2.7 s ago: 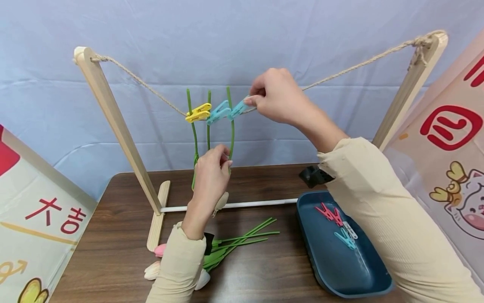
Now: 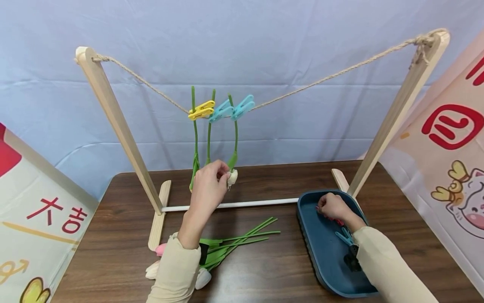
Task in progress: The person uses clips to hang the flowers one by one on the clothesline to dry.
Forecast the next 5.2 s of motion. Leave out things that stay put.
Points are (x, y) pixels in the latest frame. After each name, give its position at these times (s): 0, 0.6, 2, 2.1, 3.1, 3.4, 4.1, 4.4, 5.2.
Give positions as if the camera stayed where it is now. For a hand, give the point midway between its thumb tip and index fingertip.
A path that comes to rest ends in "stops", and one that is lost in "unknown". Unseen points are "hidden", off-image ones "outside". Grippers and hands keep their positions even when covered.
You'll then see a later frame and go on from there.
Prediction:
red clothespin: (328, 214) (331, 217) (268, 195) (267, 194) (263, 192) (264, 192) (294, 193) (299, 194) (305, 199)
left hand: (234, 172) (234, 177) (265, 199) (264, 199) (260, 195) (260, 196) (238, 228) (235, 232) (233, 231)
right hand: (325, 210) (332, 208) (285, 196) (284, 194) (280, 191) (282, 190) (308, 193) (313, 193) (320, 199)

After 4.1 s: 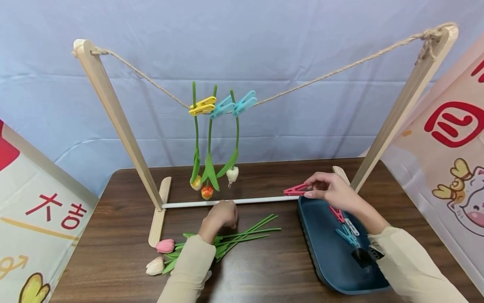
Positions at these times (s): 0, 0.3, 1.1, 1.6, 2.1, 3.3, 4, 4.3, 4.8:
red clothespin: (296, 190) (301, 191) (307, 196) (311, 195) (313, 197) (305, 182) (284, 150) (275, 131) (272, 94)
pink tulip: (217, 238) (217, 238) (219, 236) (219, 225) (228, 208) (248, 152) stops
left hand: (238, 224) (236, 229) (233, 228) (232, 219) (237, 203) (253, 150) stops
right hand: (310, 190) (315, 191) (321, 196) (325, 194) (327, 195) (319, 180) (299, 148) (292, 128) (289, 92)

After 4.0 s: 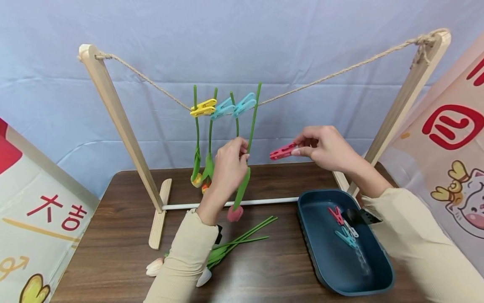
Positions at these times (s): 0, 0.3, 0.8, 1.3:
red clothespin: (283, 151) (274, 133) (271, 97) (272, 96)
right hand: (298, 150) (291, 130) (287, 94) (286, 90)

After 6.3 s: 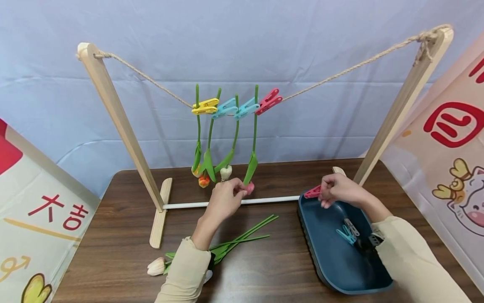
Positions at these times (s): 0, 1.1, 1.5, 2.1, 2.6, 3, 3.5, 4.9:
red clothespin: (314, 193) (269, 192) (274, 188) (292, 196) (301, 200) (303, 202) (307, 201) (314, 200)
pale peach tulip: (212, 247) (212, 247) (212, 247) (212, 247) (212, 247) (208, 245) (208, 237) (258, 165)
left hand: (252, 191) (267, 199) (259, 193) (234, 217) (227, 236) (224, 241) (221, 235) (264, 165)
right hand: (328, 195) (284, 188) (288, 187) (305, 194) (314, 198) (315, 199) (319, 199) (328, 198)

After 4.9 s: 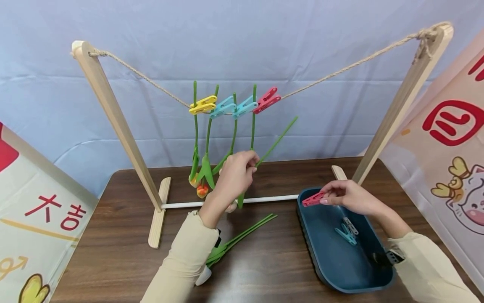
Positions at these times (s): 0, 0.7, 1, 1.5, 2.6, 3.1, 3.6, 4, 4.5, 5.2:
red clothespin: (313, 199) (308, 172) (299, 149) (293, 117) (291, 95) (288, 100) (289, 98) (290, 93) stops
pale peach tulip: (256, 166) (264, 147) (266, 145) (266, 144) (266, 142) (267, 142) (271, 139) (272, 131) stops
left hand: (263, 165) (270, 148) (271, 147) (270, 147) (271, 144) (274, 144) (277, 143) (275, 144) (270, 150) (266, 164)
right hand: (327, 197) (322, 170) (314, 148) (308, 115) (307, 87) (303, 92) (302, 92) (316, 94) (332, 134) (337, 197)

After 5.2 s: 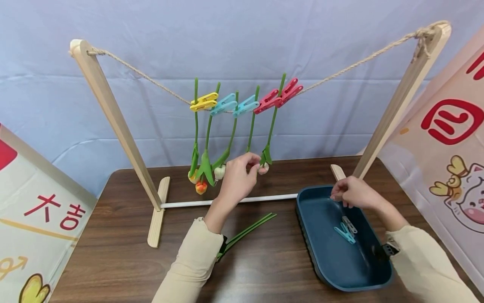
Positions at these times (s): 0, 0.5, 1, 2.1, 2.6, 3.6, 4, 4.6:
light blue clothespin: (345, 233) (345, 233) (346, 236) (325, 207) (296, 199) (277, 202) (276, 202) (289, 199)
left hand: (266, 163) (264, 174) (261, 183) (258, 199) (275, 205) (273, 206) (273, 206) (257, 220)
right hand: (337, 196) (339, 218) (341, 227) (338, 207) (313, 203) (292, 199) (290, 200) (304, 199)

